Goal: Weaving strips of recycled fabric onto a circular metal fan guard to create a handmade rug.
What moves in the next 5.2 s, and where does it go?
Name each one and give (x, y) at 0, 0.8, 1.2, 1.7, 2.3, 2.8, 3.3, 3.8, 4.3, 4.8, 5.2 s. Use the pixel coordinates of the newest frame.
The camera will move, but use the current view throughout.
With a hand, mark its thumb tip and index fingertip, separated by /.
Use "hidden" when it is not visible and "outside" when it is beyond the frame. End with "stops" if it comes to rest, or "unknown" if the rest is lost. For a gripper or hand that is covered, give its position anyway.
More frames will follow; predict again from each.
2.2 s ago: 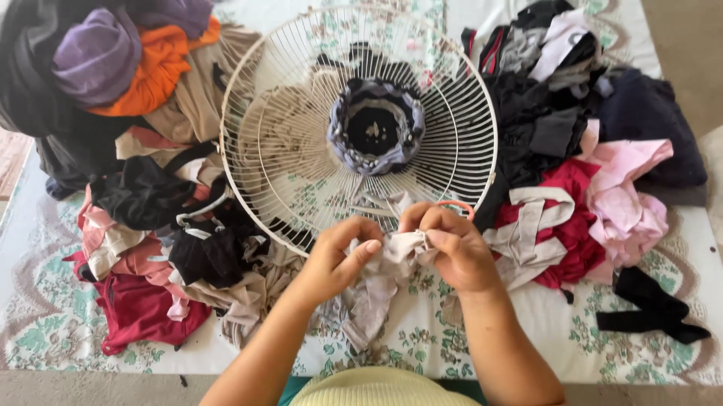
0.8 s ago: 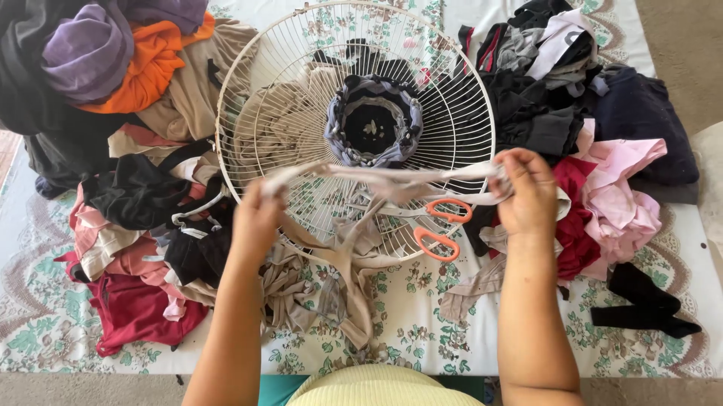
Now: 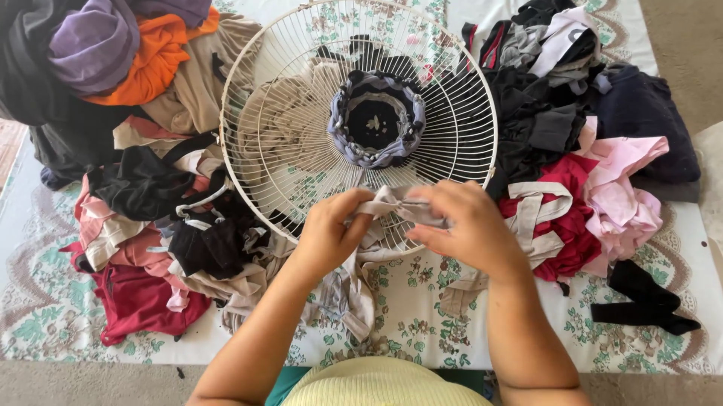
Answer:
long beige fabric strip: (390, 203) (424, 167) (423, 216) (440, 228) (426, 240) (416, 244) (415, 217) (390, 229) (393, 174) (353, 211) (388, 206)
left hand: (372, 215)/(376, 199) (314, 188)/(297, 203) (397, 216)/(405, 204) (422, 226)/(422, 229) (432, 251)/(424, 259) (419, 253)/(410, 263) (393, 204)/(395, 220) (395, 200)/(384, 204) (241, 152)/(249, 162) (349, 183)/(350, 189) (362, 194)/(365, 202)
right hand: (405, 230)/(406, 197) (575, 144)/(561, 170) (506, 178)/(497, 198) (456, 222)/(455, 228) (435, 215)/(427, 222) (430, 206)/(414, 206) (440, 213)/(432, 205) (389, 218)/(387, 219) (579, 157)/(572, 158) (348, 217)/(356, 207) (419, 177)/(421, 202)

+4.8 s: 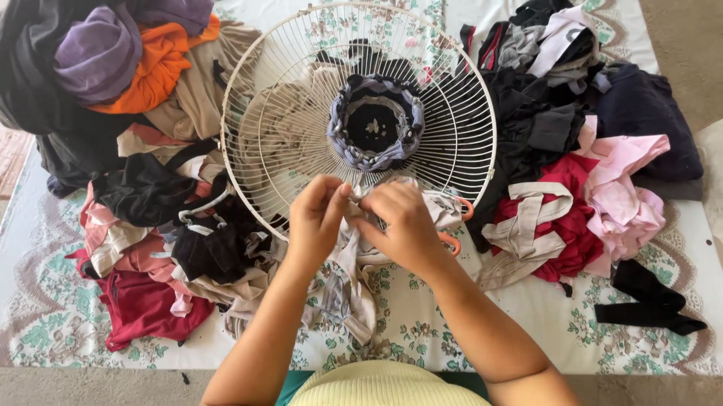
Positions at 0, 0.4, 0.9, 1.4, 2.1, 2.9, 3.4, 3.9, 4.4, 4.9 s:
long beige fabric strip: (356, 214) (391, 209) (405, 206) (405, 217) (378, 211) (380, 227) (386, 224) (392, 239) (408, 215) (427, 215)
left hand: (352, 186)/(352, 192) (364, 197)/(367, 205) (386, 218)/(371, 209) (406, 211)/(397, 226) (373, 204)/(369, 220) (375, 216)/(376, 231) (387, 227)/(381, 233) (372, 216)/(374, 229) (387, 223)/(389, 232) (402, 259)/(383, 269)
right hand: (351, 220)/(359, 209) (421, 180)/(423, 204) (442, 185)/(456, 206) (415, 220)/(436, 232) (376, 219)/(380, 218) (389, 238)/(383, 246) (387, 236)/(398, 247) (407, 238)/(412, 241) (444, 183)/(438, 209) (448, 143)/(465, 177)

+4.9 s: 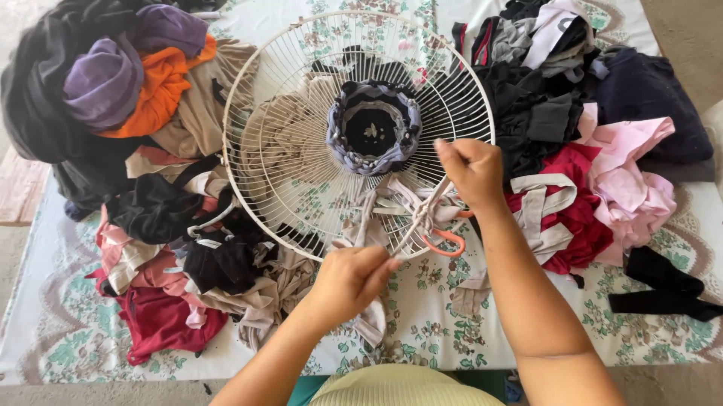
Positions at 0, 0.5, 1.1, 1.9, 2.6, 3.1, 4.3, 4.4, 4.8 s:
long beige fabric strip: (420, 217) (410, 226) (446, 222) (445, 235) (418, 220) (416, 192) (374, 174) (375, 181) (377, 214)
left hand: (396, 263)/(378, 273) (411, 240)/(405, 256) (428, 281)/(422, 297) (449, 293)/(436, 306) (420, 259)/(416, 279) (369, 246)/(359, 249) (207, 174)/(222, 187) (253, 173)/(266, 181) (365, 199)/(379, 210)
right hand: (437, 143)/(457, 176) (407, 247)/(398, 237) (502, 115)/(509, 148) (460, 129)/(444, 126) (421, 170)/(414, 178) (502, 132)/(501, 153) (581, 131)/(573, 148) (474, 152)/(484, 152) (371, 241)/(355, 207)

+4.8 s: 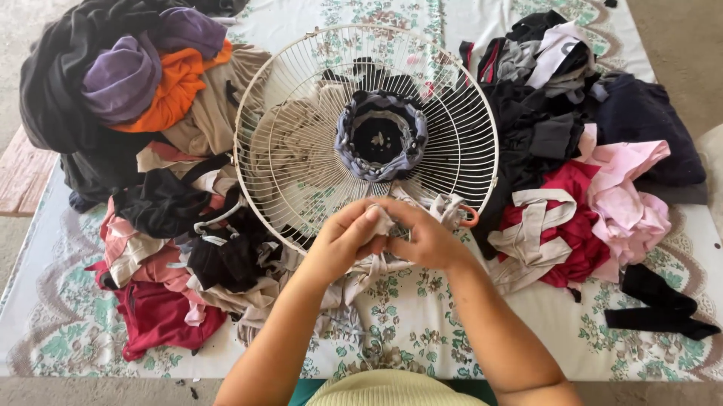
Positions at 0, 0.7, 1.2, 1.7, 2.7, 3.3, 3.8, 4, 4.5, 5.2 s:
long beige fabric strip: (384, 222) (433, 224) (397, 219) (385, 224) (385, 232) (368, 270) (355, 279) (366, 258) (400, 214) (406, 209)
left hand: (373, 207)/(386, 218) (418, 272)/(407, 293) (377, 220)/(380, 236) (368, 225)/(374, 241) (342, 218)/(357, 236) (305, 208)/(319, 227) (282, 207)/(292, 238) (303, 231)/(313, 262) (364, 243)/(348, 213) (320, 227)/(334, 224)
right hand: (376, 248)/(362, 215) (480, 136)/(477, 147) (418, 215)/(409, 214) (401, 228)/(406, 232) (395, 248)/(398, 255) (374, 291)/(378, 289) (376, 304)/(387, 304) (368, 243)/(367, 234) (415, 201)/(402, 192) (478, 182)/(476, 167)

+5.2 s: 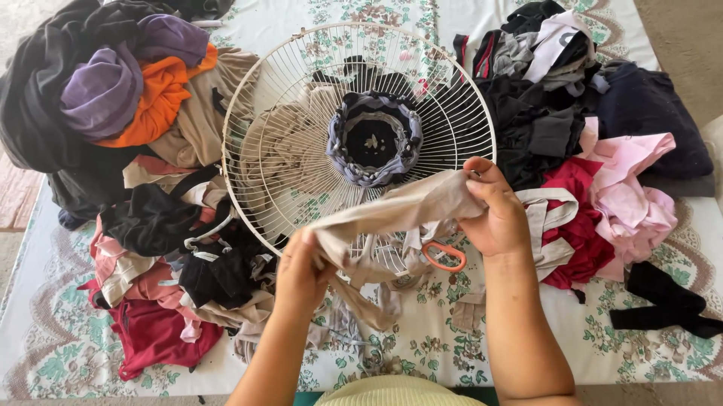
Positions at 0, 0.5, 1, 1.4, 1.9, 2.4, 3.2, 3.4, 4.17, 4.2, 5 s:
long beige fabric strip: (395, 210) (393, 210) (383, 238) (385, 237) (384, 224) (395, 240) (384, 229) (384, 229) (387, 234) stops
left hand: (308, 232)/(322, 227) (348, 236)/(351, 231) (380, 251)/(382, 239) (372, 249)/(365, 245) (317, 219)/(304, 209) (399, 253)/(392, 240) (377, 227)/(382, 224) (375, 228)/(382, 221) (387, 242)/(384, 236) (388, 242)/(385, 236) (381, 238)/(380, 234)
right hand: (469, 178)/(467, 163) (438, 206)/(440, 185) (391, 245)/(377, 222) (393, 252)/(404, 246) (439, 203)/(433, 209) (408, 260)/(413, 253) (379, 235)/(386, 231) (383, 235)/(384, 231) (388, 236)/(393, 232) (388, 235)/(392, 232) (391, 235)/(398, 227)

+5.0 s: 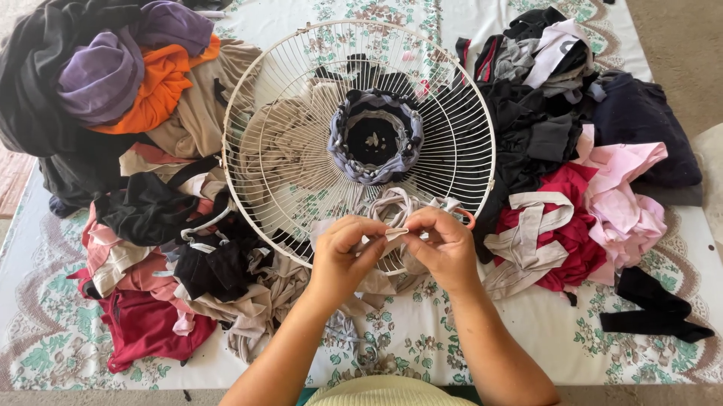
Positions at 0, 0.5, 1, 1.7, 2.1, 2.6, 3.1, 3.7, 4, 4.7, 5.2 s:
left hand: (387, 238)/(387, 234) (389, 227)/(391, 224) (387, 230)/(393, 224) (387, 237)/(392, 230) (389, 246)/(403, 257) (389, 243)/(386, 237) (389, 249)/(388, 241) stops
right hand: (396, 236)/(404, 229) (388, 239)/(395, 232) (392, 241)/(392, 235) (394, 243)/(389, 228) (397, 235)/(393, 232) (397, 256)/(391, 256) (400, 259)/(396, 257) (398, 246)/(399, 241) (398, 245)/(399, 243) (402, 244)/(404, 240) (399, 239)/(401, 241)

